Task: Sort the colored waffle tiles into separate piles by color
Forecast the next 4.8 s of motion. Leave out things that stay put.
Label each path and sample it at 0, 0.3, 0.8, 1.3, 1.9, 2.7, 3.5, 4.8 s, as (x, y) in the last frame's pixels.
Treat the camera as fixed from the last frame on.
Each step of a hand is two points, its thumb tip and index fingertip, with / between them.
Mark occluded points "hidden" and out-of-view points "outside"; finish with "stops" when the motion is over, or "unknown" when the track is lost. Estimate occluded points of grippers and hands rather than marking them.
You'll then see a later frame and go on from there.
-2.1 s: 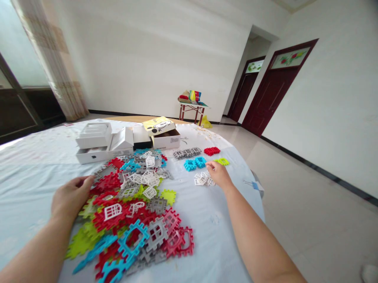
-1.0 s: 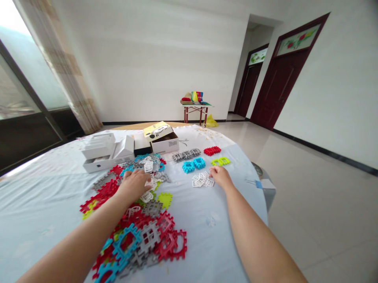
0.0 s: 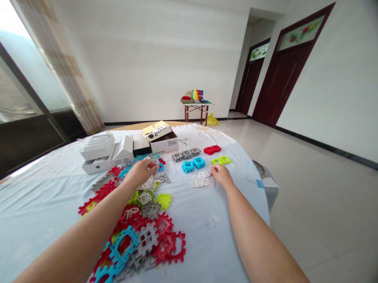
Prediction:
left hand: (159, 167)/(156, 170) (144, 171)/(143, 173) (146, 184)/(146, 183) (153, 188)/(153, 182) (143, 181)/(140, 183) (177, 173)/(176, 172) (146, 175)/(147, 174) (130, 163)/(128, 159)

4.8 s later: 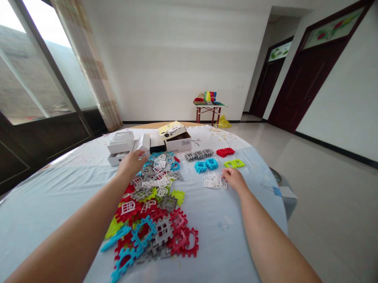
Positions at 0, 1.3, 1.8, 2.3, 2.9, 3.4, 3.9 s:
blue waffle tile: hidden (137, 173) (184, 160) (202, 162) stops
left hand: (149, 158)/(147, 154) (139, 174)/(132, 171) (185, 164)/(183, 151) (201, 166)/(202, 154) (203, 171)/(204, 155) (202, 168)/(200, 155) (138, 164)/(138, 163)

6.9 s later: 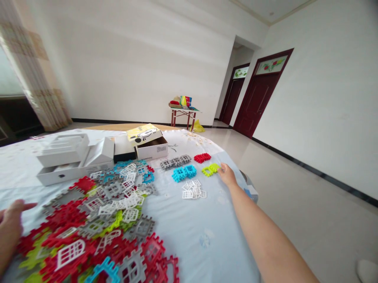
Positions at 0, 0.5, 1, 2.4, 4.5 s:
gray waffle tile: (146, 189) (146, 189) (146, 189) (166, 165) (166, 165)
right hand: (219, 169)/(220, 163) (207, 174)/(210, 163) (205, 173)/(207, 163) (170, 167)/(169, 162) (144, 191)/(154, 183)

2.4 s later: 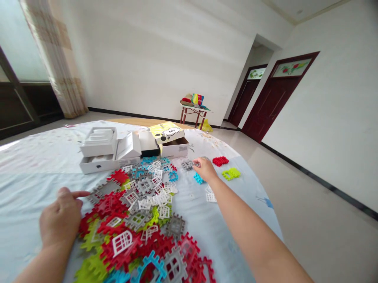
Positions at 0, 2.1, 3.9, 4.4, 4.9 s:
blue waffle tile: (173, 177) (173, 177) (171, 177) (172, 191) (173, 191)
right hand: (195, 167)/(192, 162) (173, 189)/(179, 181) (173, 181)/(173, 169) (177, 196)/(171, 193) (168, 198)/(174, 188)

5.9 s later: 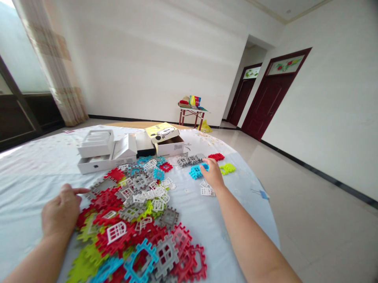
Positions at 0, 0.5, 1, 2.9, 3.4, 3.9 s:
gray waffle tile: (167, 219) (167, 219) (167, 219) (167, 219) (176, 215) (183, 193)
right hand: (202, 166)/(202, 160) (170, 188)/(160, 185) (190, 175)/(185, 173) (189, 194)/(187, 187) (178, 216)/(173, 209) (182, 200)/(182, 186)

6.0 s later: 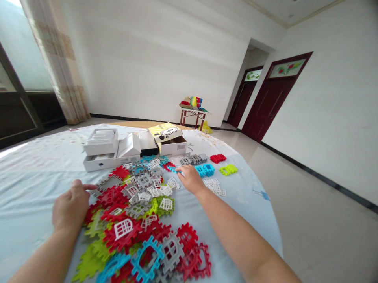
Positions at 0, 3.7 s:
blue waffle tile: (173, 169) (200, 171)
right hand: (179, 174)/(176, 172) (216, 167)/(215, 163)

